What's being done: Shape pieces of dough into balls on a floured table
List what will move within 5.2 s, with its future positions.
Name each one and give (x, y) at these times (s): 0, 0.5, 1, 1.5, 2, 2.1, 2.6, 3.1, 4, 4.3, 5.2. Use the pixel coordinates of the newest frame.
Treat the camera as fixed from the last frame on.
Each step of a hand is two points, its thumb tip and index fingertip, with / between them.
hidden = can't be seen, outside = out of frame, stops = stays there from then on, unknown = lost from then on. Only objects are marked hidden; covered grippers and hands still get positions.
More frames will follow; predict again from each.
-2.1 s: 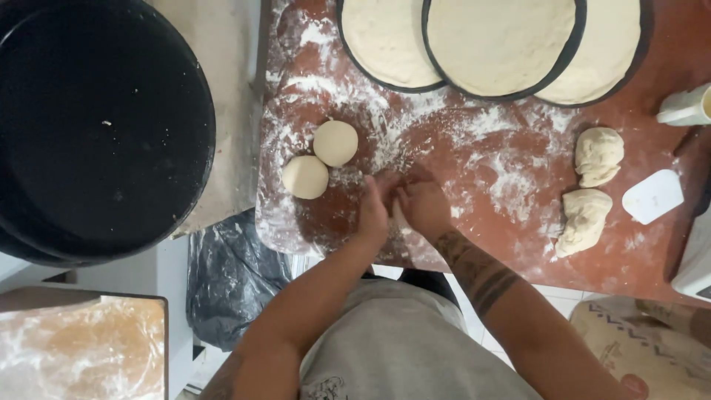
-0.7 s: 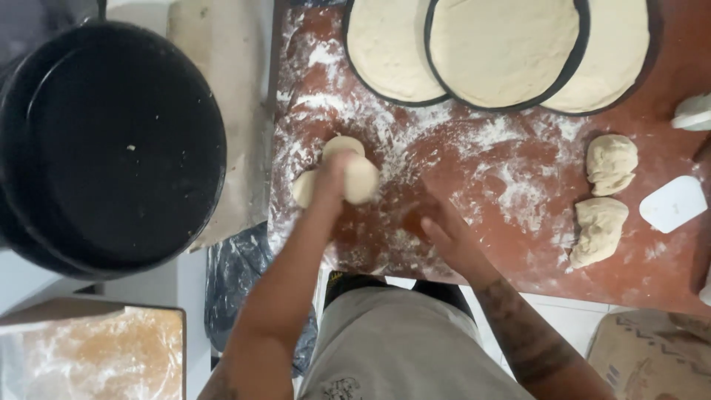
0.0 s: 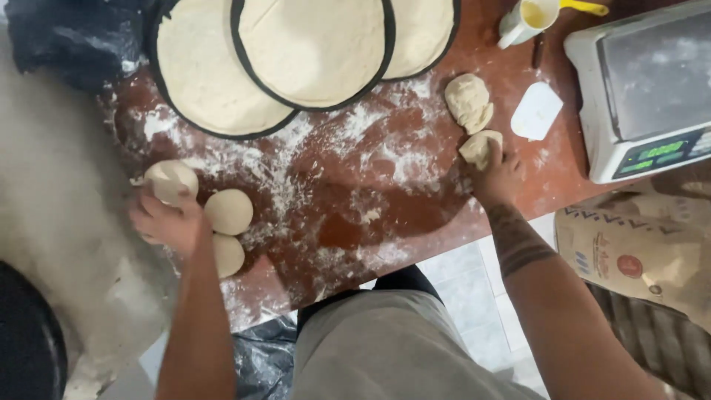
piece of dough: (481, 151) (340, 208) (301, 232) (331, 251) (359, 215) (408, 173) (328, 243) (338, 227) (262, 199) (260, 271) (243, 284)
left hand: (174, 192)/(146, 187) (297, 210)/(301, 208) (306, 196)/(304, 198) (336, 207)/(321, 198) (310, 211)/(304, 197) (276, 218)/(289, 214) (334, 209)/(326, 212) (298, 212)/(309, 225) (230, 268)/(247, 251) (261, 254)/(262, 250) (238, 230)/(273, 229)
right hand: (468, 164)/(492, 141) (354, 202)/(354, 191) (341, 199)/(353, 191) (340, 199)/(333, 213) (382, 175)/(386, 166) (414, 158)/(416, 152) (340, 200)/(337, 204) (346, 221)/(349, 208) (270, 195)/(275, 190) (268, 244)/(277, 238) (271, 228)/(278, 222)

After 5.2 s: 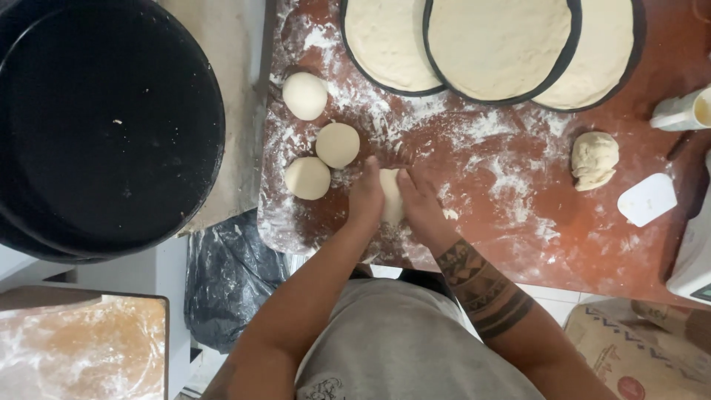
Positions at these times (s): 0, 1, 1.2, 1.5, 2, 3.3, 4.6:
piece of dough: (391, 197) (390, 207) (403, 186) (395, 211) (407, 215) (409, 211) (405, 208)
left hand: (377, 154)/(387, 173) (386, 178)/(383, 175) (394, 169)/(393, 188) (361, 159)/(369, 185) (375, 171)/(397, 175) (392, 166)/(390, 176) (380, 178)/(390, 180)
right hand: (397, 169)/(392, 169) (394, 179)/(387, 176) (402, 171)/(401, 162) (389, 198)/(398, 206) (407, 192)/(415, 190) (403, 194)/(409, 194) (389, 192)/(404, 184)

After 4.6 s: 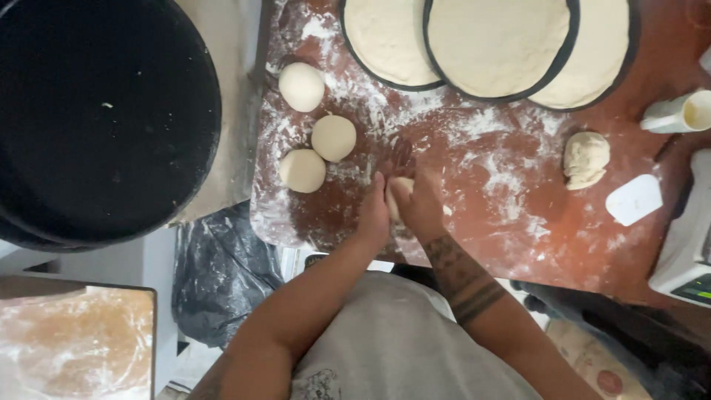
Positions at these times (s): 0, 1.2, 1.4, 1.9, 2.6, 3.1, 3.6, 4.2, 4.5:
piece of dough: (401, 199) (399, 208) (397, 196) (400, 204) (335, 222) (321, 214) stops
piece of dough: (585, 160) (585, 160) (585, 160) (585, 160) (585, 160) (609, 145) (510, 169) (463, 142) (504, 150)
left hand: (377, 168)/(387, 170) (375, 170)/(393, 169) (383, 169)/(394, 168) (382, 161)/(387, 167) (330, 197)/(332, 198) (341, 203)/(329, 190) (343, 204)/(329, 188) (348, 217)/(339, 205) (335, 219)/(329, 207)
right hand: (385, 183)/(400, 175) (390, 189)/(400, 192) (388, 189)/(398, 181) (391, 189)/(401, 195) (372, 222)/(369, 199) (550, 176)/(588, 162) (491, 177)/(482, 171) (443, 153)/(438, 154) (494, 165)/(490, 154)

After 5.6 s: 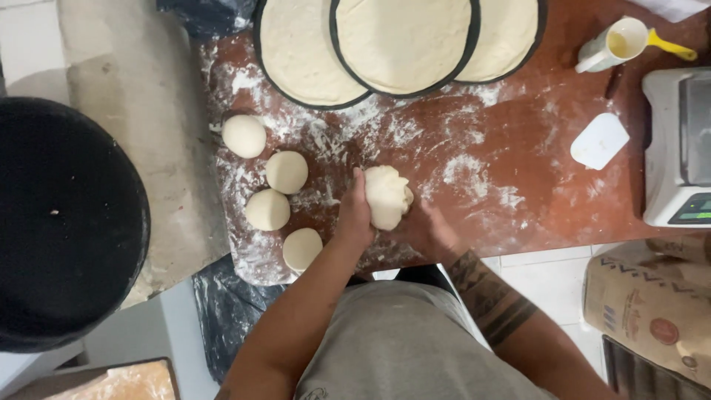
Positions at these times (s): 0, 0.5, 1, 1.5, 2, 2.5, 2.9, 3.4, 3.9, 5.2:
piece of dough: (387, 197) (380, 211) (416, 165) (366, 189) (360, 114) (342, 191) (365, 185) (382, 195) (402, 189) (328, 211)
left hand: (363, 168)/(381, 175) (377, 178)/(360, 180) (339, 199)/(332, 183) (358, 167)/(357, 178) (303, 214)/(321, 214) (323, 199)/(327, 189) (356, 168)/(359, 174) (366, 173)/(355, 183) (363, 183)/(364, 186) (329, 182)/(326, 196)
right hand: (409, 192)/(392, 179) (391, 162)/(378, 185) (393, 185)/(410, 166) (394, 170)/(399, 161) (367, 118)/(378, 112) (362, 173)/(362, 181) (384, 179)/(376, 176) (375, 178)/(378, 188) (391, 167)/(397, 178) (344, 200)/(348, 192)

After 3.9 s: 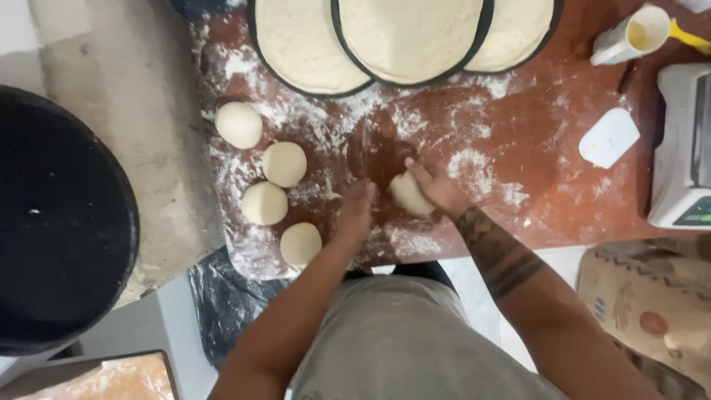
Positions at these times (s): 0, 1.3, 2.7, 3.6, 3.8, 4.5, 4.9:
piece of dough: (412, 194) (351, 208) (385, 218) (380, 206) (379, 219) stops
left hand: (367, 182)/(367, 182) (332, 179)/(328, 193) (347, 198)/(344, 203) (354, 188)/(375, 187) (339, 192)/(349, 191) (343, 189)/(372, 180) (339, 186)/(366, 185)
right hand: (397, 165)/(402, 175) (345, 196)/(350, 187) (376, 205)/(387, 207) (371, 198)/(389, 195) (374, 213)/(378, 210) (370, 201)/(383, 205) (373, 200)/(385, 204)

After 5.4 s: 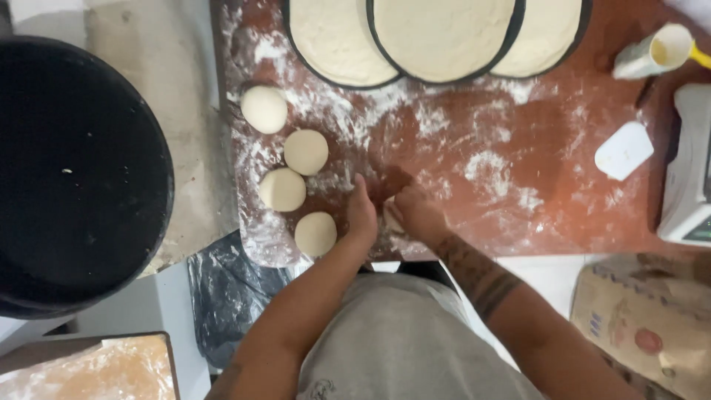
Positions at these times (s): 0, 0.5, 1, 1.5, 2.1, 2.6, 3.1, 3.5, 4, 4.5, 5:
piece of dough: (396, 216) (391, 208) (396, 196) (406, 201) (396, 209) (395, 221) (396, 199) (377, 142) (339, 121) (365, 188) (364, 168)
left hand: (366, 168)/(378, 170) (371, 165)/(391, 175) (371, 172)/(402, 170) (381, 172)/(406, 172) (365, 171)/(377, 170) (381, 176)/(393, 178) (373, 176)/(396, 173) (310, 205)/(328, 198) (303, 221)/(312, 215) (355, 162)/(349, 168) (394, 165)/(384, 136)
right hand: (386, 202)/(400, 205) (366, 194)/(386, 187) (384, 191)/(407, 184) (392, 188)/(410, 185) (392, 197)/(401, 198) (387, 216)/(399, 213) (393, 194)/(407, 190) (368, 122)/(378, 123) (329, 109)/(335, 107) (366, 181)/(368, 172) (446, 204)/(447, 206)

